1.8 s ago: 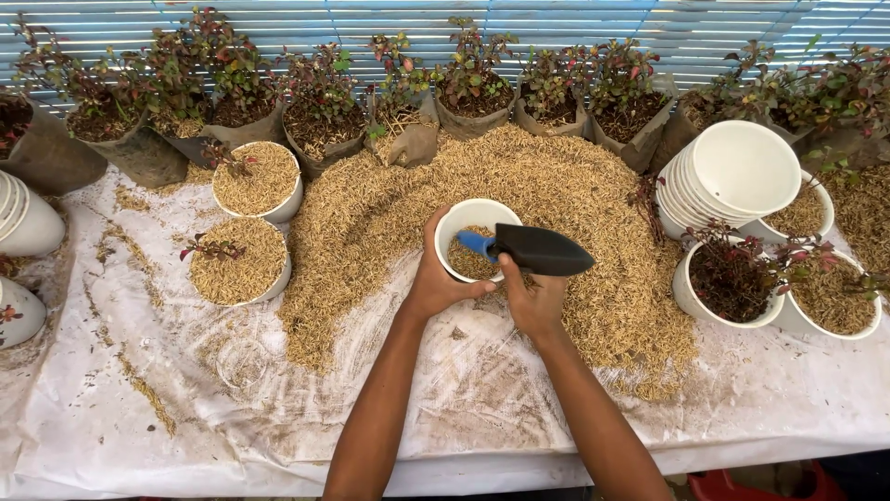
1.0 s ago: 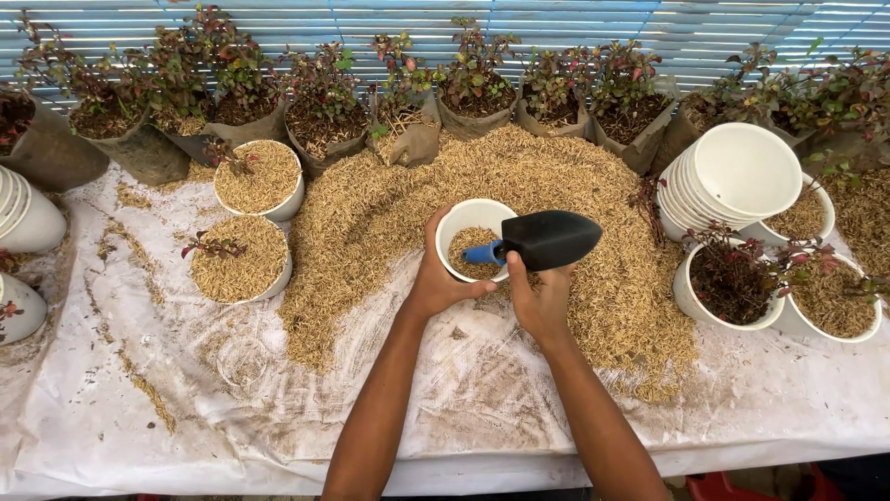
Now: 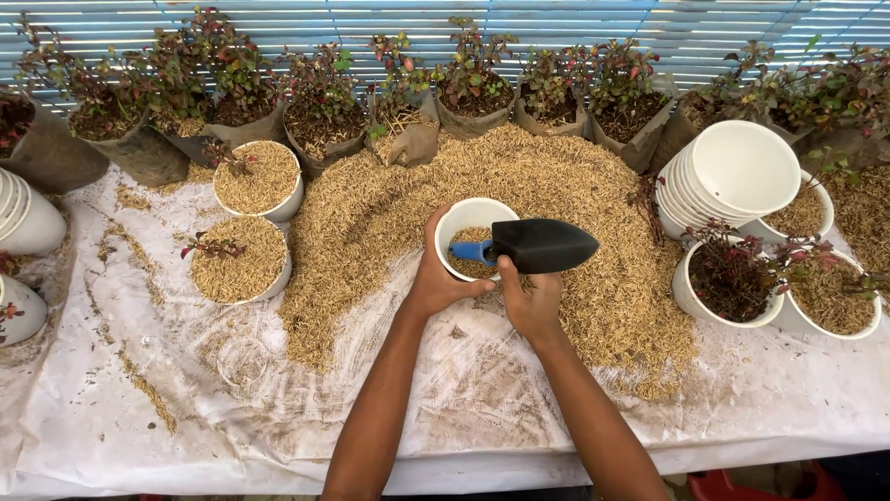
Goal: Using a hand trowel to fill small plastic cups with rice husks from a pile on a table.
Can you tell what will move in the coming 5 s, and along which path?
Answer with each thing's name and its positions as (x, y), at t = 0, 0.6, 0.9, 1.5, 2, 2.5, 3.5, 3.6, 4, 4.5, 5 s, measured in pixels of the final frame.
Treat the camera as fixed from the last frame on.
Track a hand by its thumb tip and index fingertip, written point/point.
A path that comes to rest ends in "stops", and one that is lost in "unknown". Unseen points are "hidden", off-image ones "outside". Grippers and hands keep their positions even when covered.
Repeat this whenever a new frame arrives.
black hand trowel with blue handle: (526, 248) (530, 242) (535, 242) (546, 241) (530, 239) (516, 241) (537, 238) (547, 240) (527, 244) (554, 241) (547, 244)
right hand: (500, 262)/(497, 247) (509, 257)/(507, 238) (515, 254)/(513, 236) (522, 255)/(523, 240) (505, 252)/(509, 242) (492, 251)/(493, 235) (518, 255)/(515, 239) (522, 257)/(521, 240) (504, 260)/(501, 246) (528, 253)/(528, 238) (519, 259)/(514, 245)

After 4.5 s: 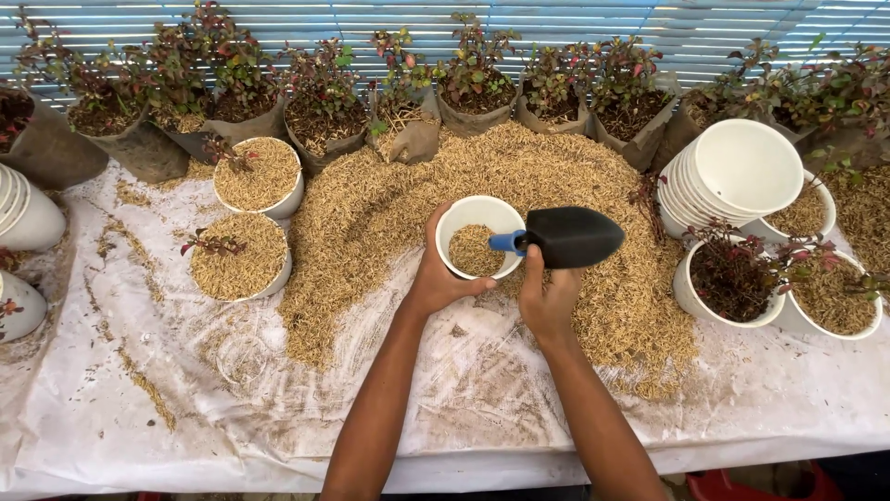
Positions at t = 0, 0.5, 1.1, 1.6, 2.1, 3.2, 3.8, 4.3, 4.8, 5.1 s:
white plastic cup partly filled with rice husks: (480, 238) (479, 238) (479, 238) (480, 239) (479, 238) (437, 219) (434, 218) (476, 236) (470, 233) (447, 221)
black hand trowel with blue handle: (555, 239) (548, 242) (520, 243) (587, 230) (586, 228) (518, 299) (508, 263) (550, 246) (558, 236) (521, 302)
left hand: (491, 287)/(445, 202) (492, 286)/(445, 203) (494, 287)/(447, 202) (491, 285)/(445, 201) (490, 286)/(444, 202) (462, 256)/(389, 204) (463, 256)/(383, 205) (489, 280)/(435, 208) (484, 277)/(425, 207) (468, 258)/(395, 201)
right hand: (529, 251)/(529, 236) (520, 257)/(515, 243) (503, 257)/(500, 247) (580, 238)/(591, 216) (584, 236)/(592, 217) (531, 335)/(529, 312) (514, 293)/(516, 272) (563, 281)/(567, 255) (565, 285)/(568, 260) (534, 339)/(530, 321)

